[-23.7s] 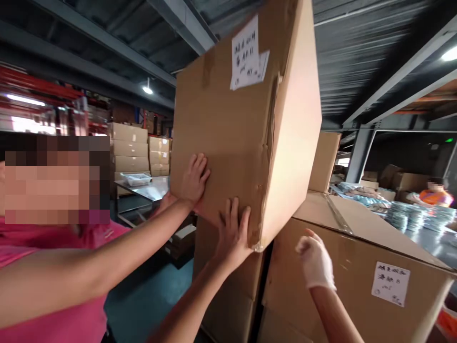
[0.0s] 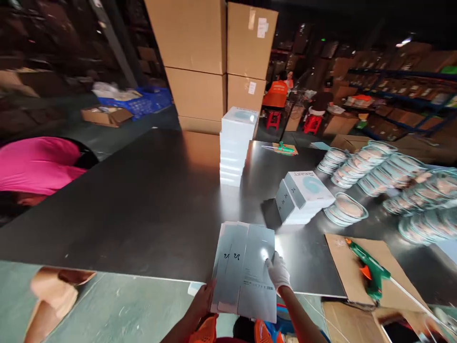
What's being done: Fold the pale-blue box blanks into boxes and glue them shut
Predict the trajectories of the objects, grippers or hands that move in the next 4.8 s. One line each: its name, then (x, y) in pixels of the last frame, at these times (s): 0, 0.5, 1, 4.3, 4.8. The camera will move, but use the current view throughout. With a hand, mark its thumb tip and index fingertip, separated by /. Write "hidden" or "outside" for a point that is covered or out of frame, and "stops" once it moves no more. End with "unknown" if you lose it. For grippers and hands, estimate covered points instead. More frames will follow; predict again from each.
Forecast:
stack of pale-blue box blanks: (245, 270) (226, 257) (214, 255) (173, 248) (185, 250)
left hand: (218, 280)/(217, 282) (200, 267)/(194, 268) (182, 262)/(172, 261) (67, 278)/(76, 254) unknown

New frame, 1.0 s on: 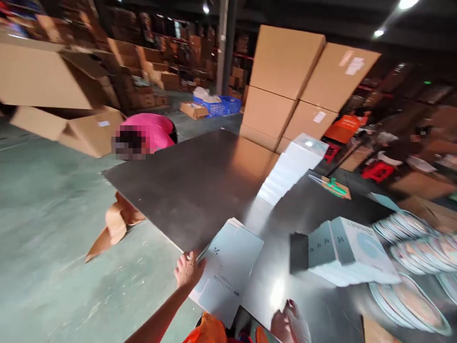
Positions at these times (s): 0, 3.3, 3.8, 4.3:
stack of pale-blue box blanks: (228, 269) (209, 244) (216, 251) (222, 258)
left hand: (201, 258)/(194, 252) (143, 227)/(150, 210) unknown
right hand: (281, 298)/(282, 300) (199, 213)/(204, 212) unknown

